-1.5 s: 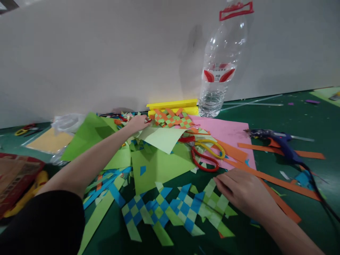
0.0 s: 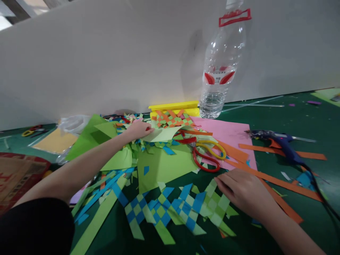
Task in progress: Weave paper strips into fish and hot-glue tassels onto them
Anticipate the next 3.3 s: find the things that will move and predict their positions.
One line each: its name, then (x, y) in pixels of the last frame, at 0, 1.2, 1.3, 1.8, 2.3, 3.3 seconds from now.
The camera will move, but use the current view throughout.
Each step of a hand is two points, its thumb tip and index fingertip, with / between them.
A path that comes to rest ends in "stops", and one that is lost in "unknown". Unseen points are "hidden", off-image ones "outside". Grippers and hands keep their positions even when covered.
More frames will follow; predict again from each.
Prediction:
orange and green woven paper fish: (173, 119) (170, 119) (170, 120) (171, 114) (174, 119) (182, 122)
left hand: (152, 130)/(148, 133) (146, 122)/(148, 119) (146, 124)/(148, 122) (146, 118)/(145, 113) (155, 125)/(158, 120) (168, 129)/(172, 130)

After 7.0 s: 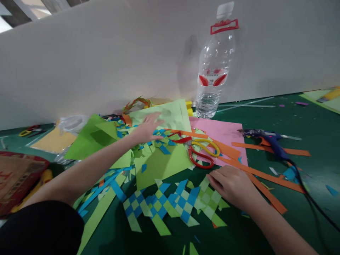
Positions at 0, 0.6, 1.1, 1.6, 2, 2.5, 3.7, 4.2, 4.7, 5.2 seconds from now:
yellow tassel: hidden hidden (120, 137) (120, 137) (120, 137) (117, 135) (78, 238) outside outside outside
yellow tassel: hidden hidden hidden hidden hidden (120, 136) (100, 212) (112, 243) (156, 253) (181, 247)
red tassel: (182, 140) (167, 113) (185, 120) stops
blue and green woven paper piece: (158, 140) (154, 117) (158, 123) stops
left hand: (162, 137)/(163, 122) (154, 122)/(156, 109) (164, 134)/(167, 131) (164, 144)/(164, 139) (155, 136)/(157, 128) (122, 139)/(117, 140) (88, 222)/(85, 222) outside outside/(120, 247) (101, 251)/(115, 240)
right hand: (209, 174)/(215, 183) (209, 174)/(216, 183) (209, 174)/(215, 183) (209, 174)/(215, 182) (209, 175)/(215, 182) (210, 174)/(216, 180) (195, 190)/(190, 179) outside/(135, 252) outside (160, 245)/(163, 237)

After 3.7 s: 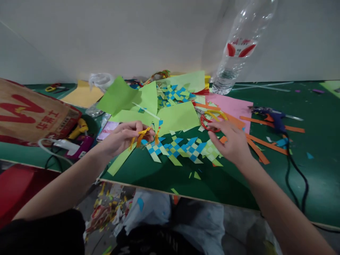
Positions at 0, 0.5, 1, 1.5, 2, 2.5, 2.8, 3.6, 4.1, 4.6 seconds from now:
yellow tassel: (135, 140) (137, 161) (147, 166) (137, 167) (148, 166) (149, 167) (154, 166) (156, 169) (152, 166) (146, 169)
yellow tassel: (141, 137) (150, 156) (175, 170) (193, 170) (189, 170) (180, 174) (181, 176) (184, 173) (190, 134) (202, 121)
left hand: (140, 133)/(136, 136) (146, 153)/(142, 156) (147, 166)/(150, 164) (139, 162)/(145, 161) (149, 167)/(154, 163) (157, 166)/(161, 159) (161, 167)/(162, 166) (156, 171)/(157, 172) (152, 157)/(156, 151) (132, 132)/(135, 126)
right hand: (209, 133)/(207, 126) (164, 160)/(165, 160) (171, 169)/(167, 169) (180, 161)/(180, 161) (174, 160)/(174, 160) (161, 166)/(165, 166) (161, 167)/(166, 167) (171, 175)/(170, 174) (184, 134)/(182, 134) (160, 158)/(153, 154)

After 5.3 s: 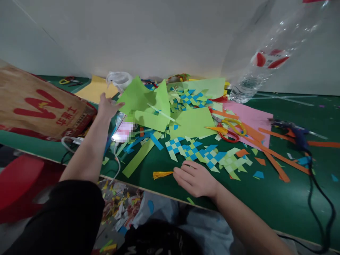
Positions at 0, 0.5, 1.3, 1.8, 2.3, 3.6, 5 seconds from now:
large green paper sheet: (144, 103) (156, 103) (174, 103) (173, 104) hidden (174, 82) (174, 100)
wide green paper strip: (151, 120) (156, 130) (164, 147) stops
right hand: (175, 179)/(173, 177) (177, 177)/(176, 174) (177, 173)/(176, 171) (177, 173)/(176, 170) (178, 172)/(176, 169) (179, 170)/(178, 168) (179, 169)/(178, 168)

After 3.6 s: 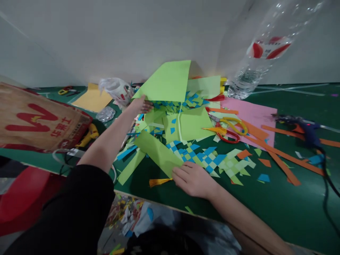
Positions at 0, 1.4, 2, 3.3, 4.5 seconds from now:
large green paper sheet: (166, 84) (168, 102) stops
red tassel: hidden hidden hidden (142, 99) (161, 119)
left hand: (147, 93)/(152, 101) (158, 120)/(158, 108) (146, 117)/(148, 116) (141, 94)/(140, 95) (148, 99)/(147, 94)

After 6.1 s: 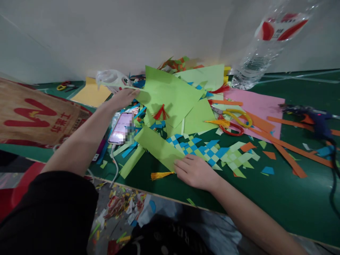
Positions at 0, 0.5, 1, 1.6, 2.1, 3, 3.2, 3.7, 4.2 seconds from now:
large green paper sheet: (169, 94) (169, 94) (169, 94) (169, 94) (169, 94) (176, 90) stops
bunch of blue, green and orange paper strips: hidden (137, 110) (128, 90) (134, 87) (144, 108) (144, 92) (143, 89) (144, 94) (144, 94)
left hand: (138, 91)/(138, 94) (137, 109)/(137, 103) (126, 90)/(125, 87) (139, 94)/(130, 78) (142, 109)/(142, 105) (139, 91)/(142, 91) (135, 86)/(140, 85) (157, 129)/(163, 108) (162, 121)/(167, 108)

